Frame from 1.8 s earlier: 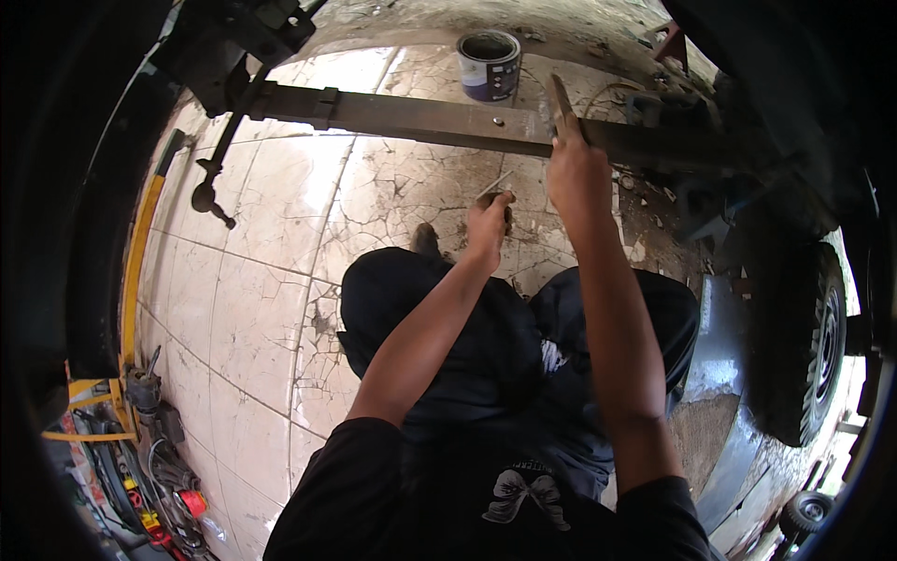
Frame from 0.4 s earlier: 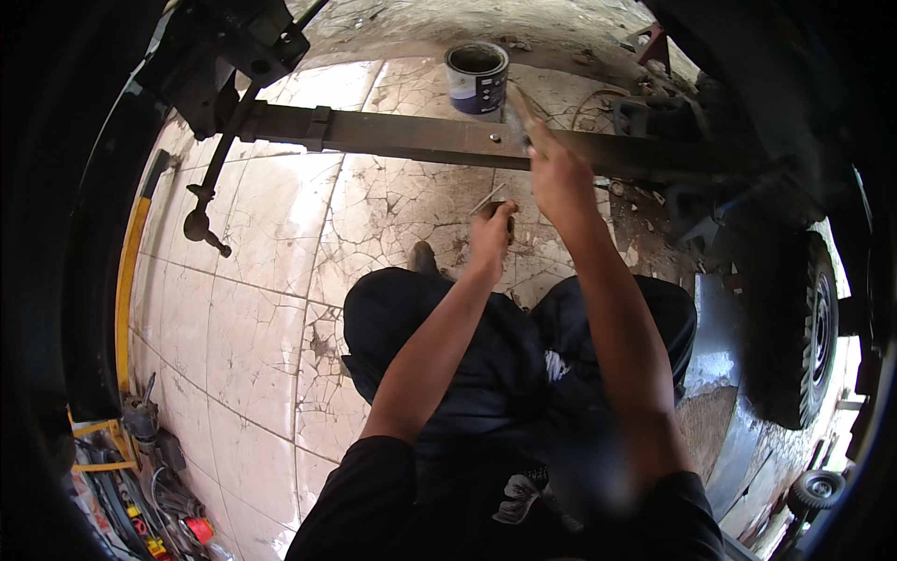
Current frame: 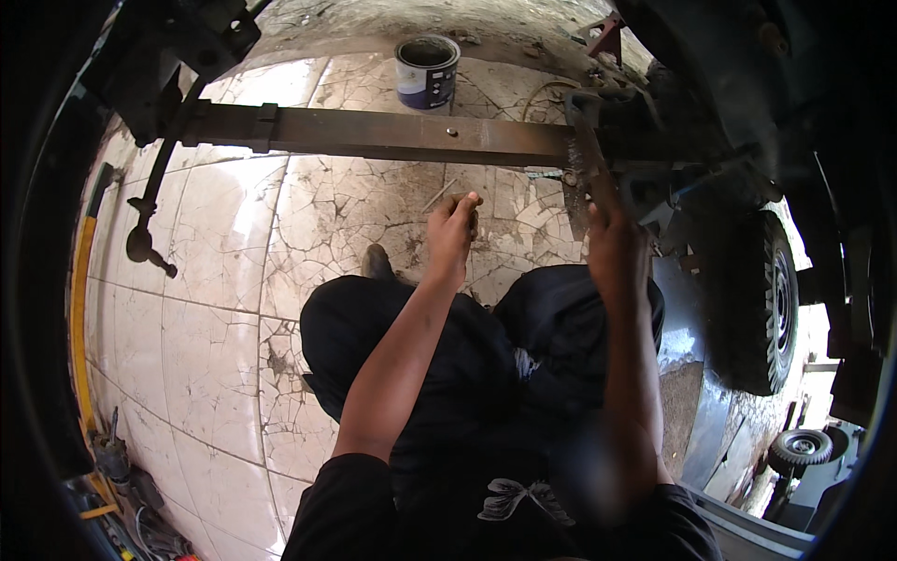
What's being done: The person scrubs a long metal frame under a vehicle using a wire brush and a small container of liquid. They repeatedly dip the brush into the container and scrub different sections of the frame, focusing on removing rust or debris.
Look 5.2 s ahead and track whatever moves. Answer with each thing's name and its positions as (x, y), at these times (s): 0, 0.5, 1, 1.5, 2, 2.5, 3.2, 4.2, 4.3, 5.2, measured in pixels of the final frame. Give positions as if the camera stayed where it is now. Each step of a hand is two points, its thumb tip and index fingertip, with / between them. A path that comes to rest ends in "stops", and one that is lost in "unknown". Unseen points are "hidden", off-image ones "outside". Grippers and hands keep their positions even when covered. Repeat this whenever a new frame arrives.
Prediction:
wooden-handled wire brush: (593, 165) (551, 145) (537, 145) (538, 148) (529, 150) (553, 149) (491, 196) (519, 223) stops
small piece of brown sandpaper: hidden hidden hidden hidden hidden hidden (430, 221) (463, 225) (466, 226) (477, 237)
left hand: (474, 196)/(479, 206) (439, 176)/(448, 185) (413, 164)/(422, 172) (416, 169)/(426, 176) (446, 175)/(455, 185) (454, 176)/(461, 187) (421, 198)/(434, 197) (471, 216)/(469, 214) (478, 219)/(474, 215) (488, 247)/(479, 232)
right hand: (595, 204)/(598, 166) (556, 191)/(562, 148) (544, 188)/(548, 145) (550, 197)/(550, 151) (535, 205)/(543, 160) (563, 187)/(567, 147) (500, 243)/(512, 204) (487, 220)/(482, 218) (488, 218)/(489, 214) (490, 230)/(493, 224)

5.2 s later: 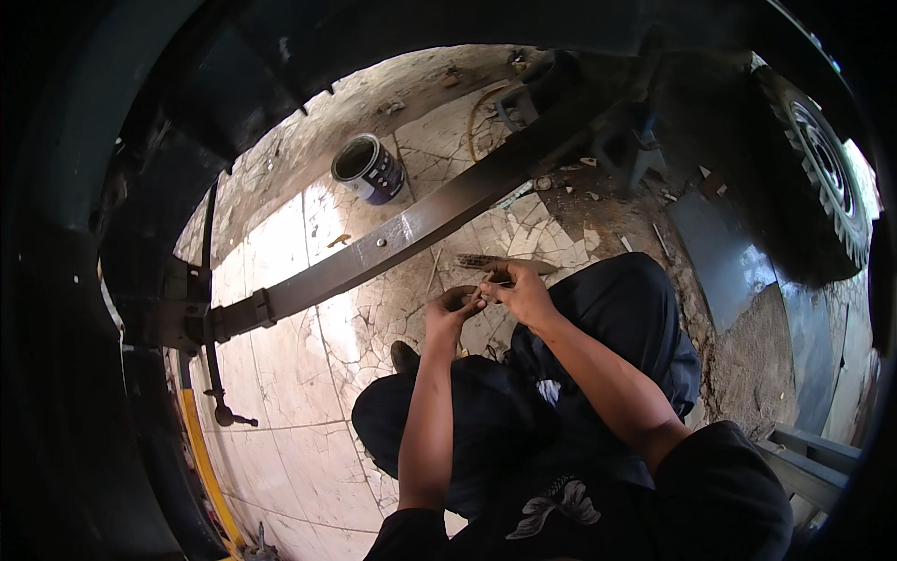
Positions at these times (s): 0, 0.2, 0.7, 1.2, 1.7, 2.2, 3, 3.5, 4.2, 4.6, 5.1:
small piece of brown sandpaper: (474, 296) (477, 291) (475, 275) (469, 276) (466, 275) (463, 273) (462, 282) (459, 276) (461, 282) (466, 289) (471, 295)
left hand: (484, 302)/(475, 290) (484, 300)/(476, 289) (471, 284)/(466, 282) (461, 282)/(460, 275) (456, 279)/(454, 274) (452, 278)/(454, 275) (452, 280)/(457, 276) (456, 278)/(451, 270) (456, 281)/(451, 266) (462, 284)/(461, 274) (465, 292)/(465, 286)
right hand: (481, 285)/(486, 275) (478, 283)/(484, 268) (473, 276)/(477, 258) (466, 278)/(472, 271) (466, 278)/(474, 276) (471, 268)/(478, 259) (467, 285)/(468, 260) (469, 290)/(463, 271) (471, 288)/(470, 277) (477, 286)/(475, 276) (480, 293)/(478, 284)

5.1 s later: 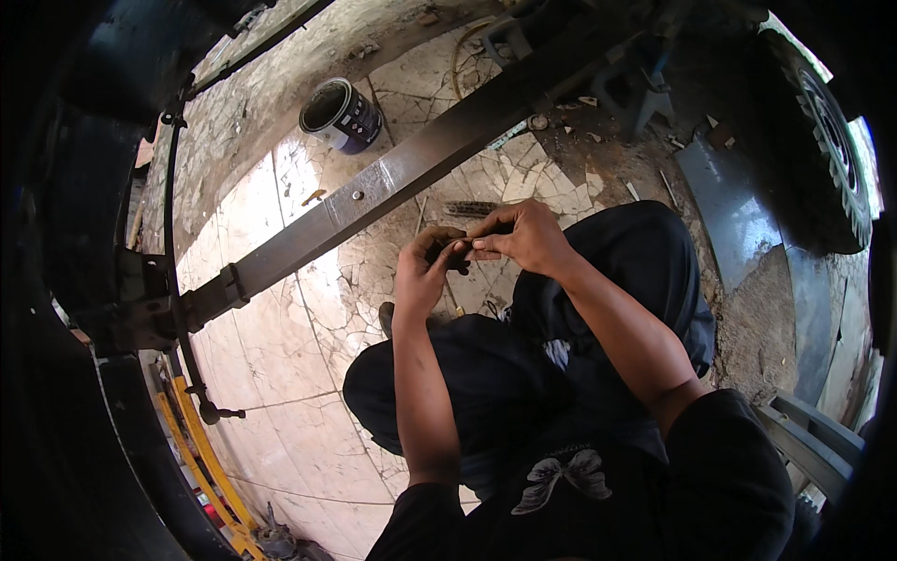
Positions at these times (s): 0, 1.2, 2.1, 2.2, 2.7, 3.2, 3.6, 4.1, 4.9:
small piece of brown sandpaper: (467, 248) (470, 253) (464, 247) (464, 248) (464, 241) (457, 236) (461, 240) (459, 227) (472, 235)
left hand: (460, 244)/(460, 238) (466, 253)/(464, 245) (456, 254)/(455, 242) (454, 256)/(453, 244) (456, 254)/(449, 236) (452, 241)/(446, 234) (458, 241)/(451, 238) (453, 233)/(448, 224) (473, 243)/(463, 217)

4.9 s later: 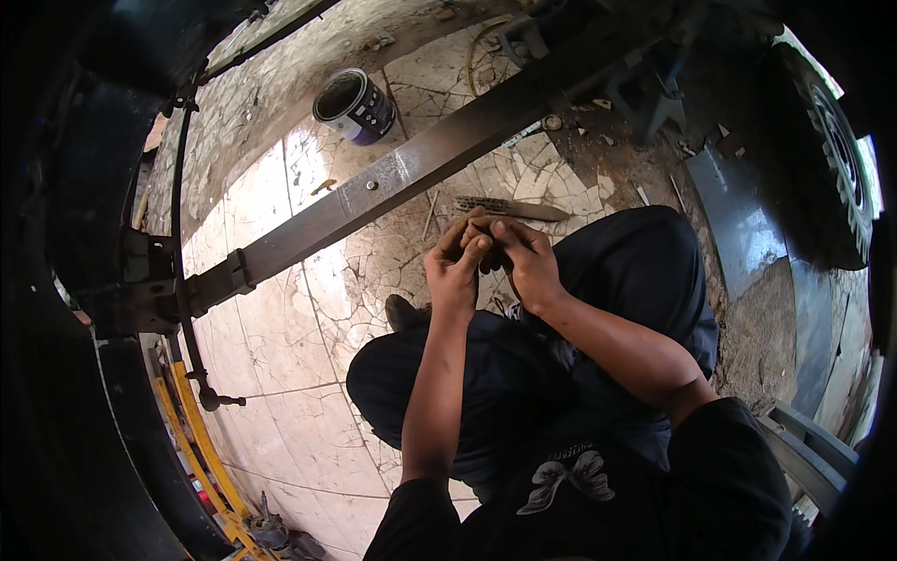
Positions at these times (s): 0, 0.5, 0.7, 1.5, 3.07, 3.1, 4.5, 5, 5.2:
small piece of brown sandpaper: (484, 230) (488, 223) (477, 232) (467, 236) (476, 241) (477, 241) (517, 160) (492, 110) (490, 106)
left hand: (484, 238)/(474, 212) (484, 234)/(480, 212) (486, 238)/(485, 213) (466, 243)/(459, 214) (474, 248)/(472, 237) (473, 249)/(472, 240) (460, 228)/(478, 220) (456, 216)/(478, 223) (442, 213)/(476, 226)
right hand: (494, 227)/(475, 222) (502, 205)/(489, 188) (484, 225)/(465, 218) (489, 229)/(483, 217) (482, 252)/(484, 222) (484, 249)/(485, 221) (519, 164)/(517, 149) (486, 113)/(488, 104) (484, 106)/(484, 99)

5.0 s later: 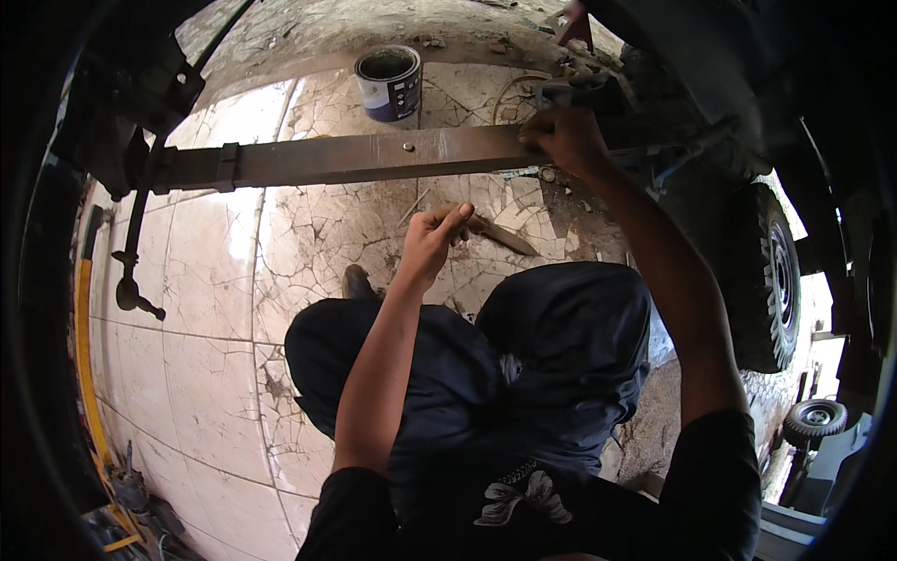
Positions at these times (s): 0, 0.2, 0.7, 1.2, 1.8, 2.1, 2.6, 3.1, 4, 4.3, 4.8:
small piece of brown sandpaper: (527, 139) (527, 135) (526, 146) (525, 149) (513, 129) (517, 151) (499, 150) (490, 134) (484, 127) (494, 152) (486, 145)
left hand: (467, 207)/(476, 224) (456, 200)/(473, 226) (376, 197)/(452, 215) (379, 196)/(453, 211) (396, 192)/(461, 206) (417, 189)/(455, 204) (372, 199)/(407, 208) (380, 203)/(413, 212) (440, 195)/(446, 193) (449, 185)/(444, 162) (465, 197)/(459, 191)
right hand: (522, 138)/(525, 133) (523, 132)/(525, 128) (525, 142)/(526, 139) (522, 147)/(528, 143) (512, 128)/(517, 127) (510, 150)/(515, 143) (497, 147)/(502, 141) (488, 135)/(494, 131) (481, 129)/(488, 125) (491, 150)/(496, 145) (483, 145)/(489, 137)

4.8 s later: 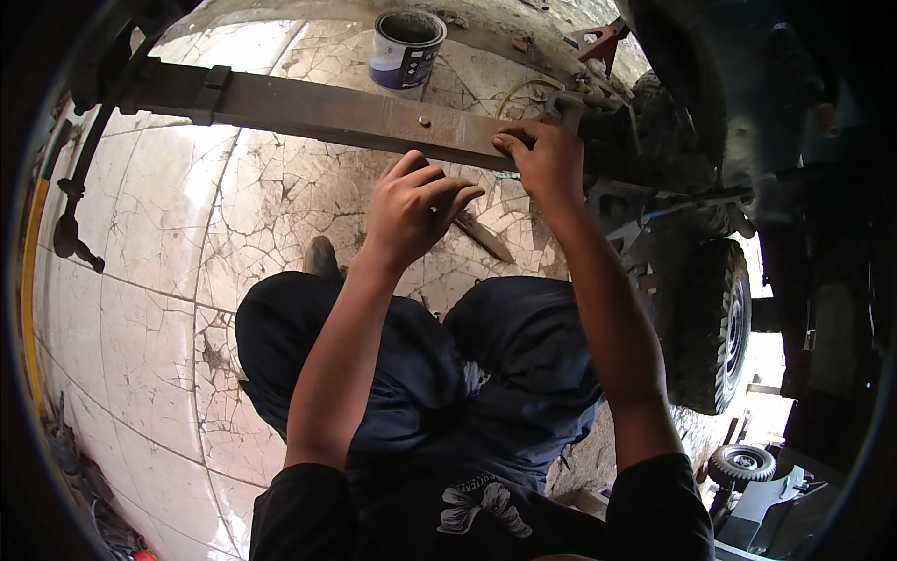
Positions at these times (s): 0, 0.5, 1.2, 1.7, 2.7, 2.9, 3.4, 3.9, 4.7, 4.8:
small piece of brown sandpaper: (500, 142) (509, 138) (501, 130) (478, 108) (474, 123) (471, 133) (464, 117) (445, 112) (452, 115) (480, 139)
left hand: (470, 192)/(466, 184) (465, 185)/(463, 178) (450, 160)/(452, 145) (418, 151)/(398, 85) stops
right hand: (498, 141)/(506, 134) (506, 145)/(505, 127) (495, 135)/(497, 121) (478, 114)/(480, 103) (472, 126)/(475, 112) (471, 135)/(471, 122) (462, 118)/(465, 106) (451, 119)/(451, 107) (457, 120)/(458, 108) (481, 138)/(484, 125)

